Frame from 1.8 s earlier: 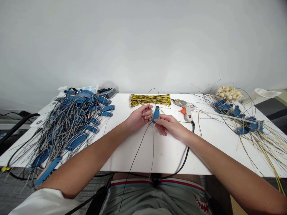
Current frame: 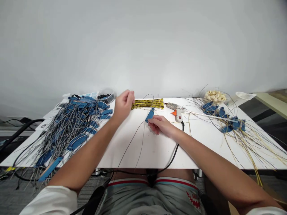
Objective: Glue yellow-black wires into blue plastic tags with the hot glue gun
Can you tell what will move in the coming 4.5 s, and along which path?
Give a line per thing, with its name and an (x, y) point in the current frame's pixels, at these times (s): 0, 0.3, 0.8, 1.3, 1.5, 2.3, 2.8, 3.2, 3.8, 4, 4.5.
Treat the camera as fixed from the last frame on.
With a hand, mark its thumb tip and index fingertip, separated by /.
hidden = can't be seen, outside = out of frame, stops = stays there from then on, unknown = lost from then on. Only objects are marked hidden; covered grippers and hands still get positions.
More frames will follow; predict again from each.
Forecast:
thin yellow-black wire: (161, 109) (160, 110) (167, 109) stops
left hand: (134, 95)/(133, 100) (132, 95)/(133, 98) (145, 107)/(144, 114) (142, 107)/(141, 115) (143, 108)/(142, 115) (144, 111)/(139, 115) (144, 110)/(142, 114) (145, 110)/(142, 116) (132, 93)/(129, 89) (141, 103)/(140, 106) (146, 110)/(146, 111)

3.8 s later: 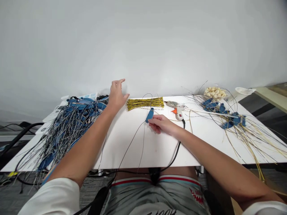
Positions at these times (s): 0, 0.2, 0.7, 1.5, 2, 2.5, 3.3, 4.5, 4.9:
blue plastic tag with thin wires: (150, 115) (150, 115) (149, 117) (149, 118) (149, 117) (150, 117) (150, 117) (148, 114) (143, 110)
thin yellow-black wire: (166, 108) (166, 108) (166, 108) (166, 109) (165, 109) (167, 109) (167, 109) (169, 109) (170, 120)
left hand: (131, 93)/(128, 89) (140, 103)/(140, 105) (146, 110)/(146, 111) (147, 110)/(146, 113) (141, 107)/(141, 112) (146, 110)/(147, 111) (147, 110)/(151, 112) (147, 109)/(153, 113) (142, 105)/(149, 109)
right hand: (148, 121)/(151, 126) (147, 121)/(151, 126) (147, 123)/(151, 127) (147, 124)/(149, 128) (147, 123)/(151, 128) (148, 123)/(151, 128) (148, 122)/(151, 127) (149, 117)/(151, 127) (171, 100)/(170, 106)

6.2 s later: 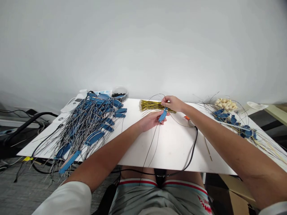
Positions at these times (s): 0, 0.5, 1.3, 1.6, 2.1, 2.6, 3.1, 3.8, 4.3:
blue plastic tag with thin wires: (163, 116) (164, 116) (162, 114) (158, 109) (161, 112) (164, 116) (162, 114) stops
thin yellow-black wire: (182, 125) (182, 125) (199, 92) (190, 119) (180, 121) (183, 122) (186, 123) (184, 122) (182, 121)
left hand: (163, 110)/(168, 116) (164, 112)/(169, 117) (162, 108)/(168, 114) (158, 105)/(164, 109) (161, 107)/(166, 113) (166, 112)/(169, 117) (163, 109)/(167, 114) stops
right hand: (162, 104)/(163, 105) (161, 102)/(162, 103) (239, 86)/(224, 85) (194, 104)/(195, 107) (174, 119)/(171, 110) (184, 112)/(182, 110) (190, 106)/(187, 113) (185, 107)/(183, 114) (185, 107)/(183, 114)

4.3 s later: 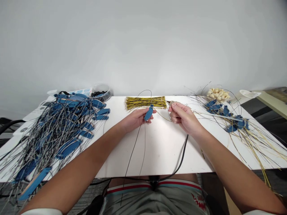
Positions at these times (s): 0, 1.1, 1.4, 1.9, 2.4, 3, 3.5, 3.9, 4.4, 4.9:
blue plastic tag with thin wires: (149, 113) (150, 114) (150, 115) (152, 116) (155, 117) (155, 117) (156, 117) (155, 115) (149, 113) (149, 113)
white hot glue gun with orange trigger: (177, 105) (177, 105) (177, 105) (177, 105) (177, 105) (177, 105) (177, 105) (177, 105) (177, 105) (194, 92)
thin yellow-black wire: (170, 121) (169, 114) (168, 114) (169, 119) (169, 119) (169, 119) (170, 119) (170, 117) (175, 122) (177, 118)
left hand: (149, 108)/(155, 112) (150, 109)/(156, 114) (150, 109)/(156, 114) (152, 111)/(158, 115) (155, 113)/(160, 117) (156, 115)/(154, 121) (156, 121)/(154, 120) (155, 119)/(155, 118) (148, 115)/(150, 114) (148, 116)/(150, 116)
right hand: (173, 104)/(171, 112) (163, 120)/(163, 123) (163, 121)/(163, 124) (164, 125)/(165, 128) (161, 125)/(160, 127) (159, 125)/(158, 127) (160, 125)/(159, 127) (162, 120)/(163, 122) (176, 113)/(186, 118) (190, 98)/(194, 101)

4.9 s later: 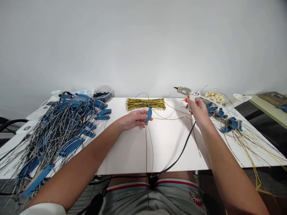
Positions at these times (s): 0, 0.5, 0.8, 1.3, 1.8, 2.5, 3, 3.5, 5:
white hot glue gun with orange trigger: (189, 94) (188, 96) (171, 115) (167, 118) stops
thin yellow-black wire: (175, 118) (173, 120) (162, 120) (171, 109) stops
right hand: (187, 100)/(191, 103) (185, 103)/(182, 108) (166, 122)/(165, 128) (162, 125)/(162, 135) (163, 124)/(164, 135) (163, 124)/(166, 135) stops

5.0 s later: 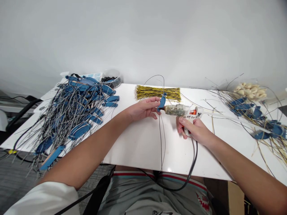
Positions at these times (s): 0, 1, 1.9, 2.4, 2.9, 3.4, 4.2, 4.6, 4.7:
blue plastic tag with thin wires: (162, 102) (162, 102) (163, 102) (163, 102) (163, 102) (161, 103) (160, 106) stops
white hot glue gun with orange trigger: (185, 112) (185, 112) (185, 111) (185, 111) (185, 111) (201, 104) (211, 99) hidden hidden
thin yellow-black wire: (191, 102) (192, 102) (192, 101) (192, 102) (192, 102) (181, 114) (185, 127) stops
right hand: (179, 119)/(179, 131) (178, 119)/(179, 131) (178, 118)/(179, 130) (178, 117)/(178, 131) (179, 116)/(176, 129) (193, 108)/(187, 118) (206, 102)/(196, 112) unknown

